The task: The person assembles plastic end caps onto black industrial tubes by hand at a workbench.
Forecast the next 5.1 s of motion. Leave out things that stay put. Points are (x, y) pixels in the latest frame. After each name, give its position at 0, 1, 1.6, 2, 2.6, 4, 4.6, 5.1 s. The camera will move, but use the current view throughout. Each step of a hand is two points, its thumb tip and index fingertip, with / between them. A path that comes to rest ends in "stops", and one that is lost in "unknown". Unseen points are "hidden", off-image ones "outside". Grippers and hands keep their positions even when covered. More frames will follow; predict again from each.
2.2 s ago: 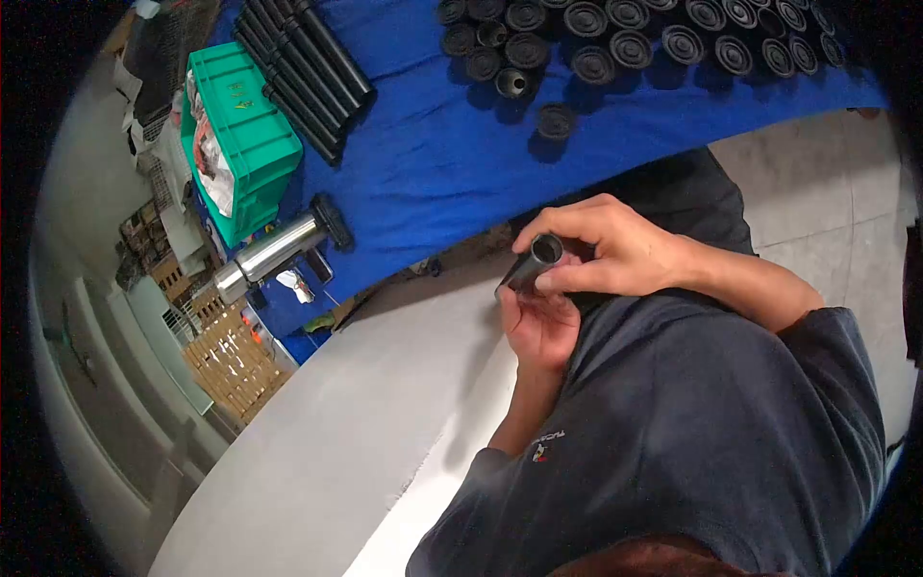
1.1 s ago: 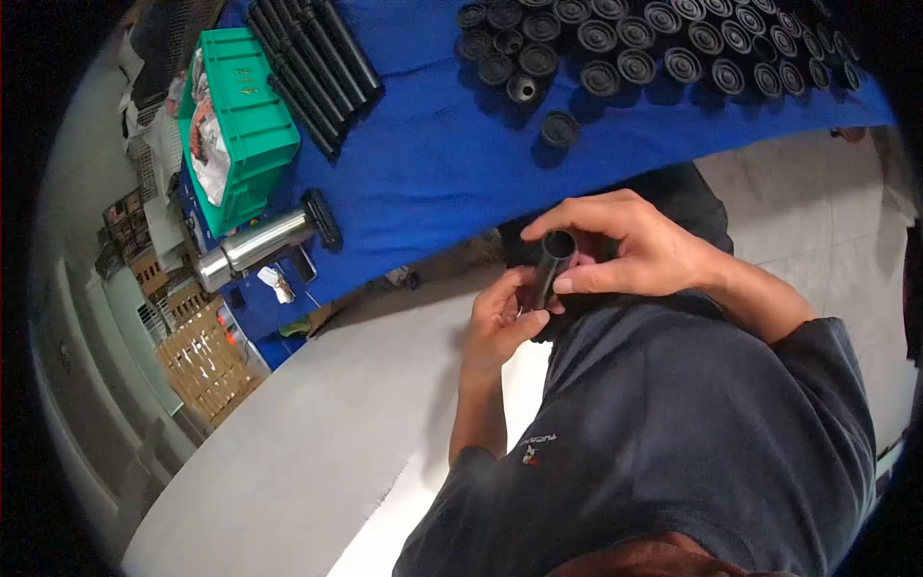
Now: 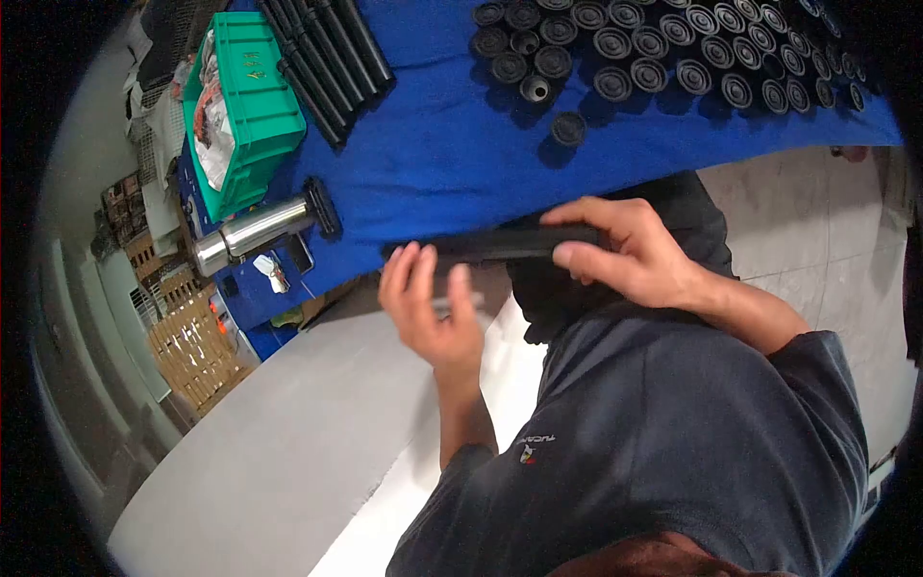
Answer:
black plastic tube: (493, 245) (437, 239) (453, 222) (455, 217) (485, 165) stops
black plastic end cap: (567, 130) (579, 156) (583, 204) (581, 207) (611, 162) (610, 164) (601, 163) (602, 171)
left hand: (448, 268)/(428, 251) (426, 251)/(430, 219) (494, 221)/(463, 189) (501, 212)/(472, 187) (456, 177)/(449, 139) (463, 179)/(454, 150) stops
right hand: (562, 255)/(554, 228) (575, 184)/(555, 143) (575, 227)/(563, 184) (573, 228)/(558, 184) (578, 181)/(580, 148) (574, 186)/(577, 142) (575, 184)/(576, 147) (569, 183)/(570, 157)

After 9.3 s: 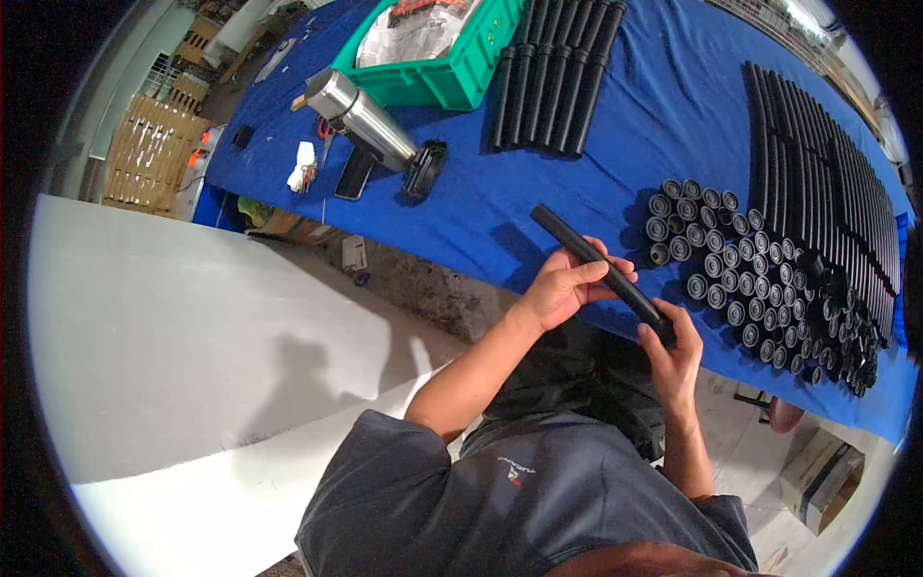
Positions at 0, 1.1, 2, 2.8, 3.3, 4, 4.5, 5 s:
black plastic tube: (601, 268) (601, 270) (591, 307) (605, 35) (630, 36) (621, 42) stops
black plastic end cap: (665, 332) (666, 328) (671, 337) outside (656, 14) (647, 16) (644, 15) (633, 16)
left hand: (602, 265)/(604, 251) (603, 268)/(600, 251) (589, 311)/(613, 289) (618, 54)/(608, 42) (644, 37)/(638, 17) (636, 39)/(626, 23) (638, 23)/(640, 9) (633, 28)/(635, 21)
right hand: (645, 324)/(656, 300) (644, 327)/(648, 306) (656, 339)/(656, 318) (662, 342)/(657, 294) (668, 329)/(658, 301) stops

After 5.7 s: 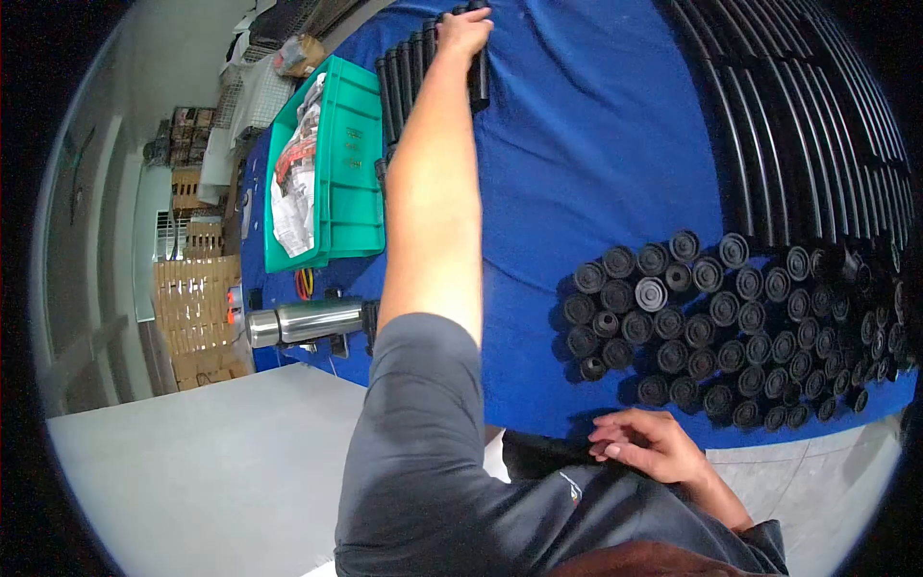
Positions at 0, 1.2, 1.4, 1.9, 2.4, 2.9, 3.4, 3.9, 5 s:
black plastic end cap: hidden hidden hidden hidden hidden (518, 390) (547, 395) stops
black plastic end cap: hidden hidden hidden hidden hidden hidden (599, 429) (587, 407) (587, 407)
left hand: (486, 24)/(481, 11) (533, 320)/(518, 291) (532, 318)/(521, 291) (530, 318)/(528, 298) (513, 315)/(509, 294) (447, 345)/(450, 322) (476, 340)/(468, 317) (481, 340)/(475, 318) (481, 338)/(478, 319)
right hand: (610, 450)/(598, 424) (651, 476)/(656, 460) (844, 329)/(848, 284) (854, 298)/(842, 255) (735, 424)/(713, 397) (517, 420)/(513, 411) (602, 450)/(604, 430) (595, 438)/(581, 410) unknown

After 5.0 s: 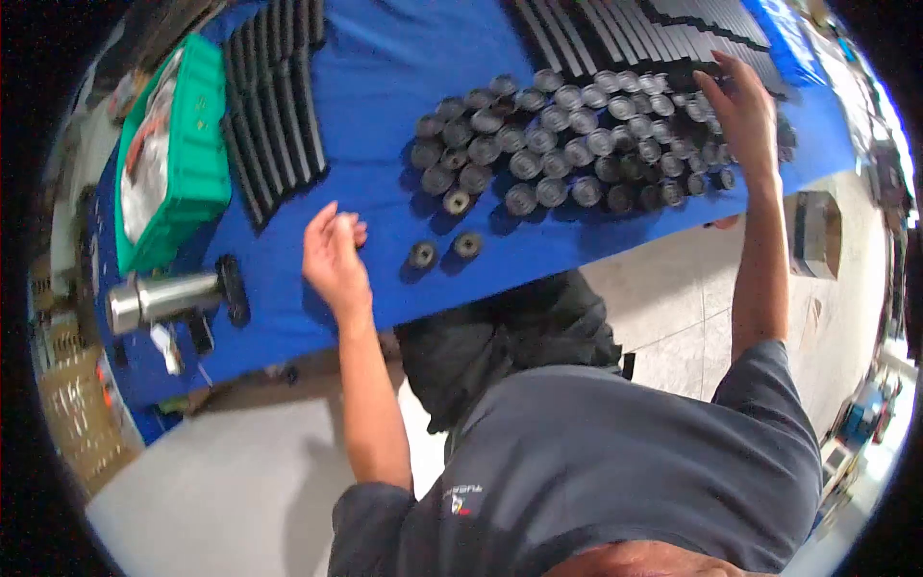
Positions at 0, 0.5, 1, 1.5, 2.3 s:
right hand: (700, 72)/(713, 50) (505, 260)/(493, 224) (524, 238)/(529, 184) (704, 16)/(689, 31) (695, 16)/(678, 23)

